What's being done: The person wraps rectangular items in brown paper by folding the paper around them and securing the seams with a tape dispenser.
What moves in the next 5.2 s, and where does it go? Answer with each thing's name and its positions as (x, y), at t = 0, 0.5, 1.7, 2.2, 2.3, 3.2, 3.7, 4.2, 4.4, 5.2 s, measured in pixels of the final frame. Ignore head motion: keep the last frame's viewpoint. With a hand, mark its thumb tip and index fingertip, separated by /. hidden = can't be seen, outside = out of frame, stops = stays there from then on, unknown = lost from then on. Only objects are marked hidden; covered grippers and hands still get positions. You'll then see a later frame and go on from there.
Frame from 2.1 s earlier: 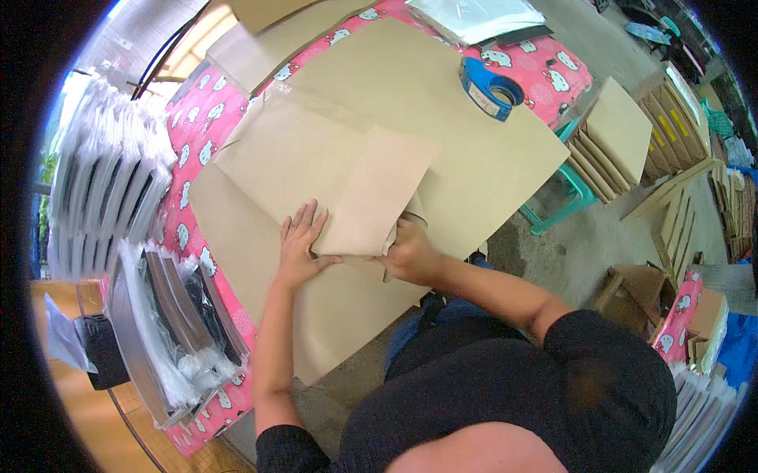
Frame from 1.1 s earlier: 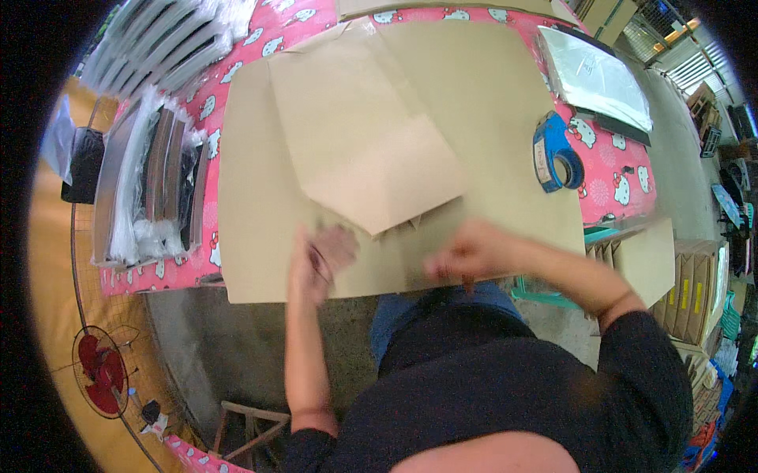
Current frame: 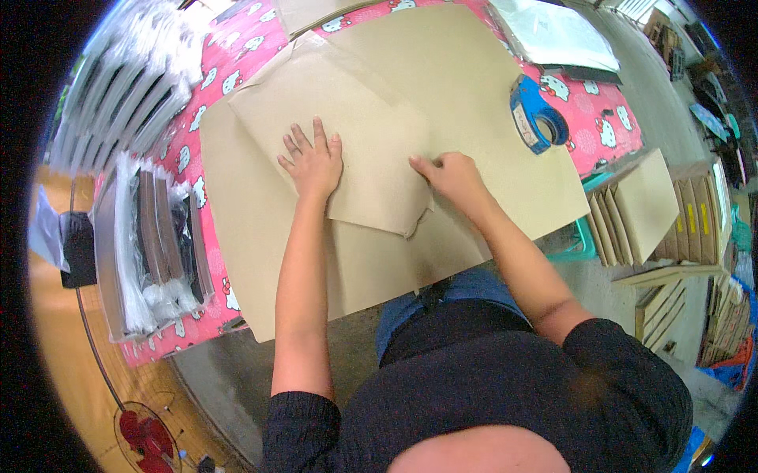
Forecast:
brown paper-wrapped parcel: (335, 132) (324, 136) (327, 113) (323, 113) (316, 114) (301, 169) (309, 162) (306, 167) (308, 171) (302, 173)
blue tape dispenser: (538, 116) (538, 116) (538, 116) (538, 116) (538, 116) (538, 116) (538, 116) (322, 168) (281, 223) (392, 145)
left hand: (337, 137)/(315, 119) (342, 154)/(327, 130) (360, 186)/(341, 147) (363, 178)/(342, 141) (358, 181)/(334, 146) (318, 247)/(265, 239) (309, 246)/(261, 242) (314, 238)/(269, 250) (314, 238)/(270, 256) (326, 197)/(290, 190)
right hand: (422, 177)/(438, 169) (396, 144)/(420, 135) (412, 137)/(399, 98) (413, 158)/(402, 131) (393, 156)/(377, 141) (327, 228)/(331, 182) (457, 126)/(482, 88) (355, 190)/(306, 145) (286, 228)/(261, 207) (379, 153)/(385, 139)

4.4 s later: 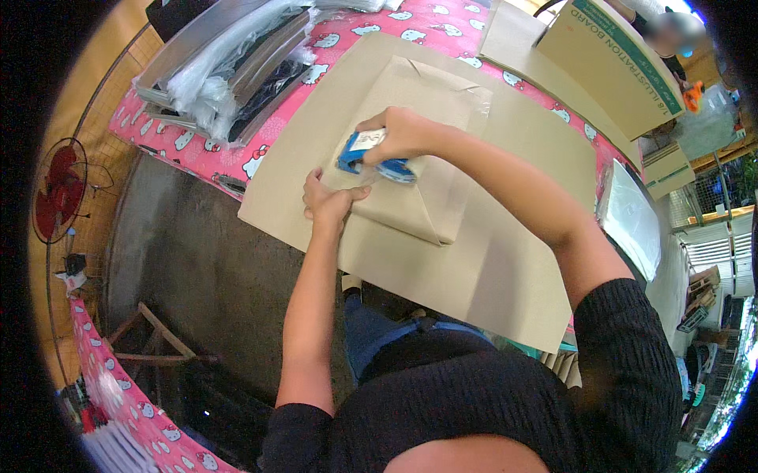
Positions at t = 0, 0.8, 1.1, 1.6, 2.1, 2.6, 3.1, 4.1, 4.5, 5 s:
brown paper-wrapped parcel: (409, 148) (407, 145) (411, 143) (417, 151) (501, 140) (674, 406) (607, 395) (615, 387) stops
blue tape dispenser: (375, 157) (480, 191) (570, 192) (554, 213) stops
bundle of plastic-sleeved black boards: (207, 53) (207, 53) (207, 53) (207, 53) (207, 53) (207, 53) (207, 53) (207, 53) (224, 42) (273, 104)
left hand: (364, 193)/(316, 171) (405, 177)/(385, 146) (404, 174)/(384, 144) (332, 166)/(330, 167) (374, 100)/(394, 94) (657, 318)/(656, 306) (577, 365)/(595, 347) (149, 107)/(157, 108) (177, 74)/(185, 78) (177, 146)/(210, 138)
right hand: (375, 164)/(366, 133) (466, 188)/(476, 183) (553, 215)/(569, 192) (429, 218)/(459, 220) (522, 240)/(542, 222) (634, 448)/(631, 436) (580, 412)/(566, 416) (346, 126)/(348, 121) (268, 58)/(277, 71) (321, 99)/(330, 90)

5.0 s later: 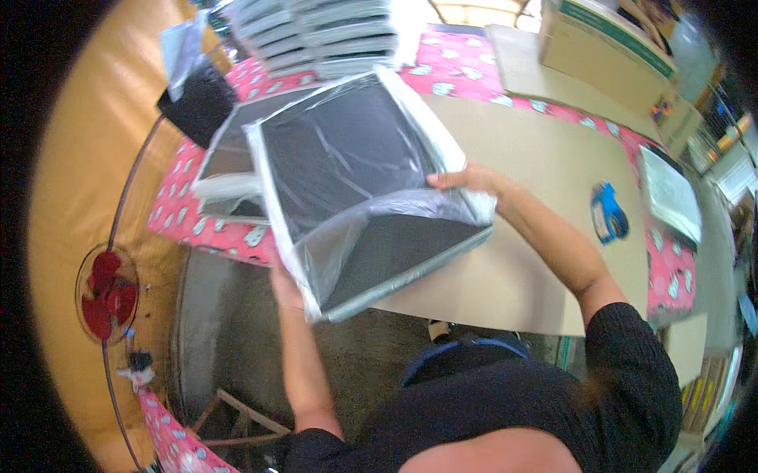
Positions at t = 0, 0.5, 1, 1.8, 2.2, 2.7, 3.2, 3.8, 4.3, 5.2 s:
blue tape dispenser: (609, 214) (609, 214) (609, 214) (609, 214) (609, 214) (609, 214) (609, 214) (616, 216) (674, 288) (676, 293)
bundle of plastic-sleeved black boards: (361, 189) (537, 126) (548, 150) (525, 184) (525, 187) (578, 161) (555, 175) (565, 207) stops
brown wrapping paper sheet: (521, 225) (521, 225) (521, 225) (521, 225) (521, 225) (521, 225) (521, 225) (521, 225) (516, 293) (543, 289)
left hand: (271, 246)/(304, 232) (505, 156)/(466, 117) (513, 197)/(489, 175) (483, 222)/(482, 227) (490, 213)/(497, 210) (533, 200)/(491, 154) (511, 214)/(487, 203) (468, 223)/(443, 214) (353, 286)/(340, 283) (504, 308)/(503, 302)
right hand: (427, 181)/(418, 167) (596, 220)/(610, 190) (578, 238)/(601, 211) (535, 201)/(543, 138) (545, 193)/(543, 158) (607, 229)/(619, 197) (572, 240)/(577, 238) (595, 234)/(607, 225) (661, 296)/(670, 296) (655, 279)/(661, 279)

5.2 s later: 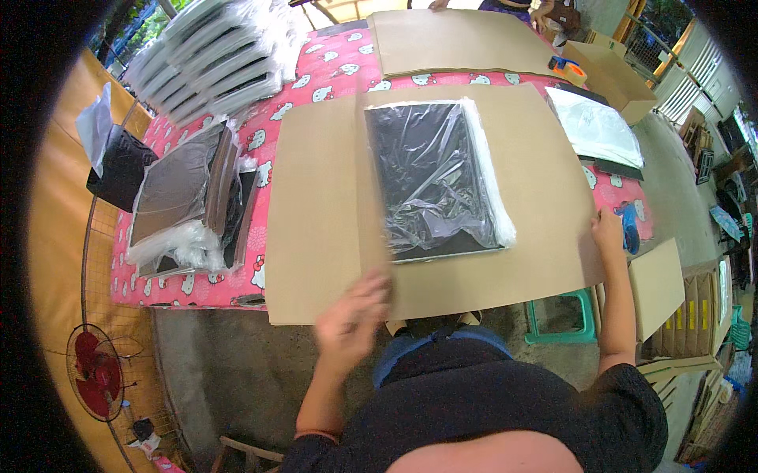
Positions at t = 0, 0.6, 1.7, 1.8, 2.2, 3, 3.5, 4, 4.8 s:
blue tape dispenser: (628, 227) (628, 227) (628, 227) (628, 227) (628, 227) (628, 227) (597, 194) (358, 180) (572, 336)
brown wrapping paper sheet: (432, 272) (424, 185) (403, 176) (403, 167) (408, 169) (459, 178) (428, 185) (399, 188) (390, 202)
left hand: (379, 306)/(376, 300) (401, 268)/(406, 271) (403, 207)/(388, 180) (409, 214)/(395, 184) (421, 210)/(411, 176) (368, 164)/(357, 149) (365, 164)/(359, 152) (369, 158)/(368, 147) (370, 153)/(369, 145)
right hand: (591, 219)/(599, 218) (424, 207)/(428, 218) (411, 196)/(423, 193) (407, 200)/(413, 201) (407, 207)/(415, 209) (458, 232)/(457, 222) (579, 195)/(598, 177) (366, 204)/(372, 172) (560, 316)/(579, 309)

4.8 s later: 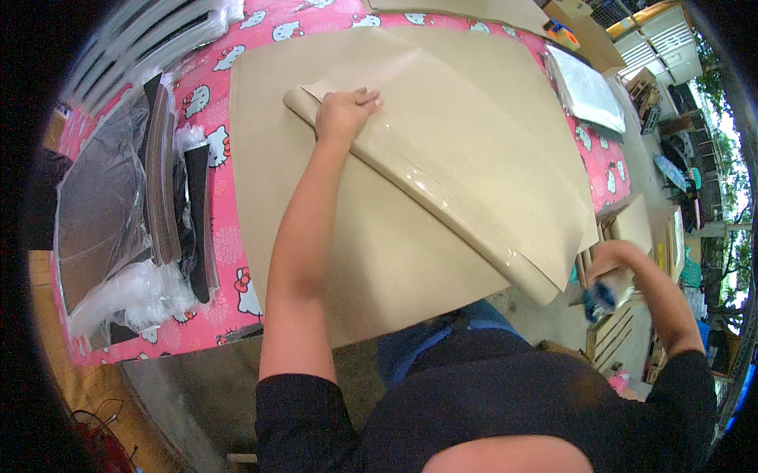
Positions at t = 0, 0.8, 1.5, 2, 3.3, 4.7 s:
blue tape dispenser: (605, 296) (578, 136) stops
brown wrapping paper sheet: (444, 171) (455, 163) (444, 150) (433, 144) (438, 143) (451, 168)
left hand: (380, 102)/(373, 92) (396, 175)/(353, 178) (455, 122)/(432, 89) (457, 127)/(441, 91) (415, 258)/(441, 200) (399, 221)/(374, 200)
right hand: (591, 278)/(602, 270) (513, 133)/(515, 137) (504, 167)/(504, 172) (449, 43)/(455, 54) (416, 289)/(413, 272) (524, 198)/(518, 217)

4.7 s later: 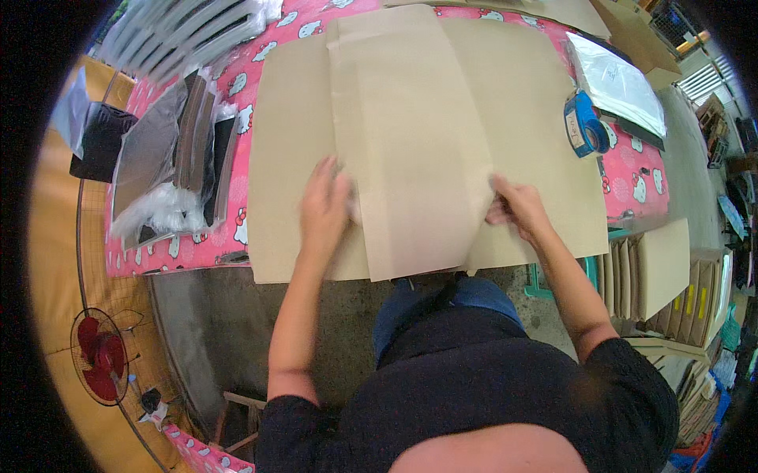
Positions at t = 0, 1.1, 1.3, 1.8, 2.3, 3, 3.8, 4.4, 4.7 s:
blue tape dispenser: (585, 125) (585, 125) (585, 125) (585, 125) (585, 125) (585, 125) (407, 129) (390, 173) (462, 143)
brown wrapping paper sheet: (409, 142) (406, 122) (404, 123) (410, 124) (396, 123) (403, 117) (393, 135) (402, 163) (395, 165)
left hand: (348, 183)/(338, 166) (393, 216)/(392, 165) (390, 216)/(392, 166) (394, 212)/(391, 165) (347, 213)/(359, 193) (377, 206)/(324, 180) (372, 199)/(317, 186) (373, 197)/(316, 196) (386, 179)/(361, 146)
right hand: (500, 182)/(494, 202) (438, 210)/(433, 158) (463, 208)/(467, 151) (454, 225)/(453, 196) (449, 205)/(439, 192) (365, 182)/(379, 151) (426, 137)/(421, 105) (417, 174)/(390, 142) (444, 128)/(438, 122)

